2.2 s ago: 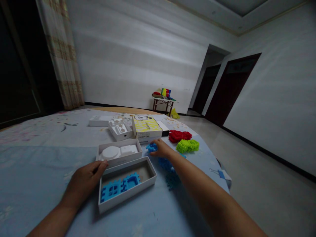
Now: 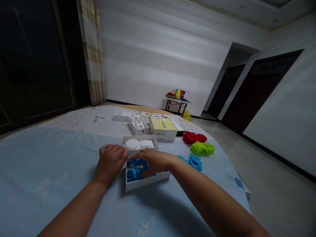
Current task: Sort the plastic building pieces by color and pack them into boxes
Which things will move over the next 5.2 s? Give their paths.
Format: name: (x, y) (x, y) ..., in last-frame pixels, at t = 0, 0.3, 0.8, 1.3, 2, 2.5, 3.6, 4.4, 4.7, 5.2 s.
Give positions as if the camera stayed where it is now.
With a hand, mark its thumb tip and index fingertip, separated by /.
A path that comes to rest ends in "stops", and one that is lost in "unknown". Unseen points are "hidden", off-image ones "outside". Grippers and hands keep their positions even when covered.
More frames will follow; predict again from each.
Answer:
blue square building piece with arch opening: (138, 167) (136, 171) (134, 173) (137, 169) stops
left hand: (127, 153)/(127, 152) (126, 156)/(126, 157) (130, 159)/(128, 159) (133, 155)/(131, 155) (132, 157)/(129, 154) (131, 156)/(128, 154) stops
right hand: (143, 178)/(128, 160) (139, 182)/(128, 163) (139, 174)/(129, 167) (181, 150)/(179, 145) (182, 160)/(180, 151) (179, 167)/(172, 153) (185, 169)/(178, 155) (189, 171)/(180, 157) (189, 171)/(179, 158) (181, 167)/(175, 152)

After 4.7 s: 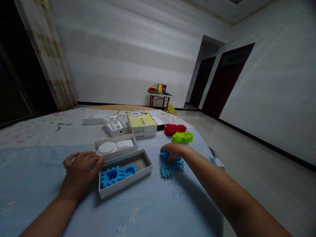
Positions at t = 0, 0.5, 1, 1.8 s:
blue square building piece with window: (165, 156) (159, 153) (159, 155) (130, 166)
right hand: (169, 163)/(160, 152) (161, 161)/(155, 148) (160, 163)/(154, 150) (131, 177)/(124, 159)

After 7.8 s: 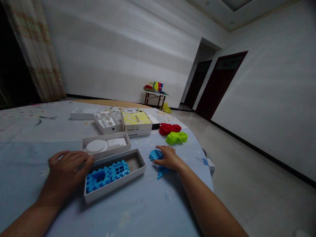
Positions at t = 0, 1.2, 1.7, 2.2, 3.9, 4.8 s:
solid blue building piece: (156, 155) (132, 158) (133, 160) (134, 159) (130, 163) (133, 159)
right hand: (154, 163)/(155, 147) (139, 167)/(124, 154) (139, 168)/(125, 153) (137, 166)/(129, 156) (131, 168)/(124, 162) (176, 170)/(165, 149)

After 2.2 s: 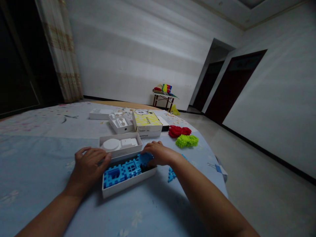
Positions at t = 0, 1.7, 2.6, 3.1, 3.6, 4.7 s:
blue square building piece with arch opening: hidden (182, 160) (183, 160) (181, 157) (179, 156) (145, 157)
right hand: (149, 166)/(141, 155) (143, 167)/(137, 161) (187, 174)/(175, 151) (185, 164)/(177, 152) (182, 164)/(175, 152) (148, 168)/(139, 150)

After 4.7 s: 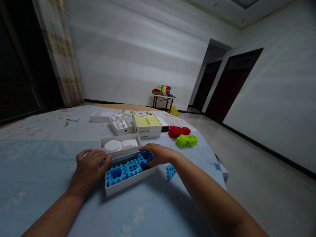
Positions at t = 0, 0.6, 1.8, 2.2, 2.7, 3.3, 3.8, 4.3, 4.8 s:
blue triangular building piece: (170, 172) (170, 172) (170, 172) (170, 172) (170, 172) (170, 172) (170, 168) (171, 163) (125, 154)
right hand: (149, 167)/(139, 150) (148, 166)/(140, 153) (146, 161)/(142, 147) (146, 165)/(141, 151) (148, 167)/(143, 151) (149, 161)/(144, 153) (173, 171)/(168, 162) (174, 170)/(171, 164) (127, 159)/(125, 153)

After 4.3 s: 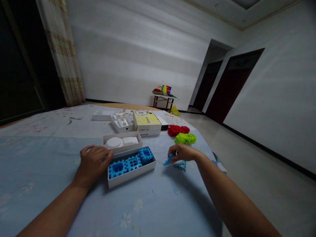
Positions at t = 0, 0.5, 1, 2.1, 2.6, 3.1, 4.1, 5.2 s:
blue triangular building piece: (169, 160) (124, 151) (126, 156) hidden hidden hidden hidden hidden
light blue triangular building piece: (181, 166) (181, 166) (181, 166) (161, 152) (161, 145) (127, 148) (129, 155) (130, 156)
right hand: (171, 165)/(168, 160) (126, 155)/(125, 149) (146, 147)/(146, 144) (161, 154)/(160, 150) (158, 150)/(158, 149) (130, 149)/(128, 145) (146, 165)/(144, 157) (133, 154)/(129, 153)

